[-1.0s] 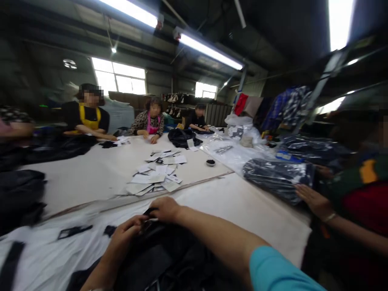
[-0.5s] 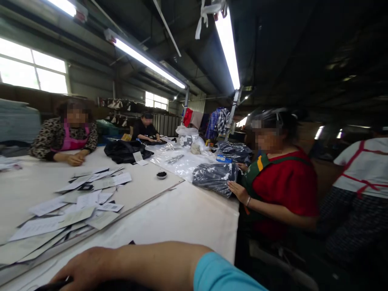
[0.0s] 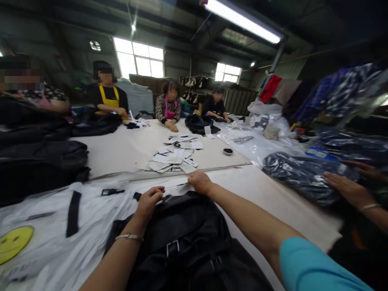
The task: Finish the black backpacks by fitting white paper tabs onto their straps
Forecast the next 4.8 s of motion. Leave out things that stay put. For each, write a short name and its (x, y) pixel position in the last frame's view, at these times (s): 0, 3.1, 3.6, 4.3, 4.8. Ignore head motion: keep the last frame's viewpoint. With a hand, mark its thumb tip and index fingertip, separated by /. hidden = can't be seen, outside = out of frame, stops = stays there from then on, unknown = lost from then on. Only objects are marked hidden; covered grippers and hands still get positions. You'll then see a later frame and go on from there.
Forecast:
black backpack: (185, 247) hidden hidden (184, 235) (151, 254)
paper hang tag with string: (178, 190) hidden hidden (187, 175) (172, 189)

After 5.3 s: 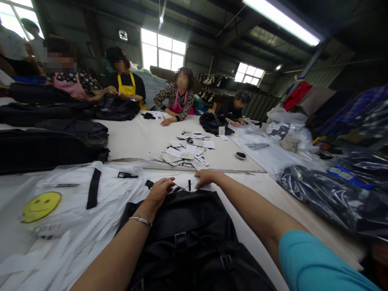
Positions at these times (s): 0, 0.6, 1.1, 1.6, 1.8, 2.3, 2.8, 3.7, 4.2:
paper hang tag with string: (194, 184) (199, 184) (189, 182) (178, 181) (172, 177) (170, 177) (170, 177) (174, 179) (176, 179)
right hand: (197, 190)/(194, 179) (203, 186)/(201, 185) (196, 178)/(195, 176) (181, 182)/(176, 172) (174, 180)/(170, 170) (174, 182)/(173, 169) (177, 183)/(170, 179) (176, 184)/(173, 188) (179, 183)/(178, 187)

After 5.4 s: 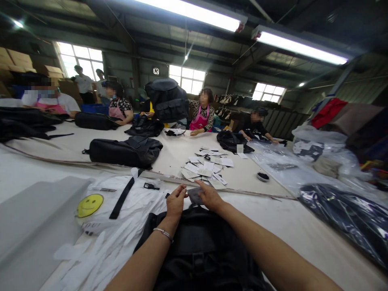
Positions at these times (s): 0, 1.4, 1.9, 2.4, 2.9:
paper hang tag with string: (195, 195) (195, 197) (187, 190) (211, 183) (215, 177)
left hand: (186, 189)/(185, 185) (193, 195)/(192, 194) (182, 185)/(181, 187) (200, 201)/(200, 196) (199, 203)/(201, 204)
right hand: (201, 195)/(195, 181) (203, 184)/(201, 187) (198, 203)/(192, 195) (209, 187)/(207, 190) (212, 178)/(209, 181)

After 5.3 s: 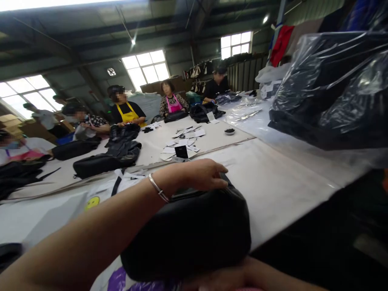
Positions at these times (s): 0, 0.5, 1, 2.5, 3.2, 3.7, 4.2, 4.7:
black backpack: (188, 226) (196, 224) (180, 229) (172, 229) (181, 229) (176, 228) (179, 231) (176, 226)
left hand: (227, 185)/(231, 174) (151, 199)/(149, 200) (134, 219)/(136, 220) (128, 265)/(135, 259) (153, 225)/(151, 228) (184, 263)/(185, 225) (170, 263)/(168, 227) (164, 269)/(164, 229)
right hand: outside (265, 193)/(253, 195) (217, 203)/(216, 188) (213, 235)/(212, 230) (202, 214)/(210, 216) (196, 243)/(186, 219) (176, 220)/(177, 214) (132, 205)/(136, 214)

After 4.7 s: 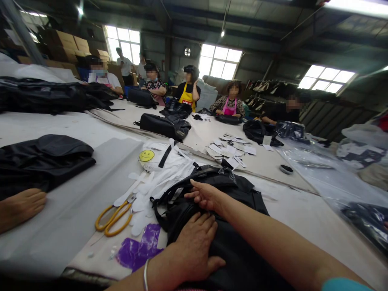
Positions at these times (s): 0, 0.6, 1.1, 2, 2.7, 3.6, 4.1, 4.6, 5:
black backpack: (221, 226) (227, 237) (236, 237) (237, 230) (238, 215) (256, 224) (247, 218) (250, 226) (248, 225)
white paper tab: hidden hidden hidden hidden hidden hidden hidden (277, 173) (249, 186)
left hand: (227, 267)/(220, 224) (226, 262)/(221, 225) (229, 247)/(219, 231) (242, 260)/(244, 226) (217, 233)/(227, 214) (245, 175)/(245, 173) (244, 187)/(243, 186) (241, 182)/(241, 179) (238, 181)/(240, 178)
right hand: (192, 180)/(190, 190) (212, 169)/(210, 169) (280, 210)/(263, 205) (248, 251)/(239, 221) (258, 262)/(246, 217) (272, 230)/(263, 220) (265, 180)/(264, 179) (274, 186)/(278, 170) (248, 198)/(246, 186)

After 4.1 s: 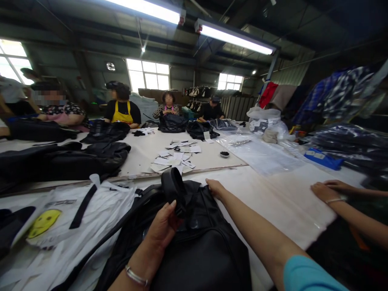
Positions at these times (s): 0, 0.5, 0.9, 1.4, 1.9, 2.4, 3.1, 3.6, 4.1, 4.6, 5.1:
black backpack: (188, 241) (186, 256) (185, 254) (177, 256) (177, 264) (185, 262) (186, 259) (187, 259) (187, 269) (189, 269) (189, 263)
white paper tab: hidden (203, 174) (180, 203) (172, 217) (220, 216) (205, 204) (188, 173) (176, 181) (185, 181) (187, 211) (190, 195)
left hand: (179, 204)/(179, 202) (169, 203)/(170, 199) (167, 203)/(169, 198) (166, 194)/(164, 206) (151, 179)/(151, 188) (160, 160)/(163, 163) (161, 160)/(164, 164) (169, 164)/(172, 170) (164, 158)/(168, 163) (165, 155)/(168, 162) (167, 178)/(173, 178)
right hand: (206, 178)/(207, 177) (202, 189)/(204, 169) (181, 217)/(179, 203) (176, 216)/(185, 223) (214, 226)/(227, 240) (206, 217)/(213, 219) (181, 197)/(182, 197) (174, 190)/(184, 195) (177, 197)/(181, 200) (183, 216)/(189, 213) (192, 201)/(192, 198)

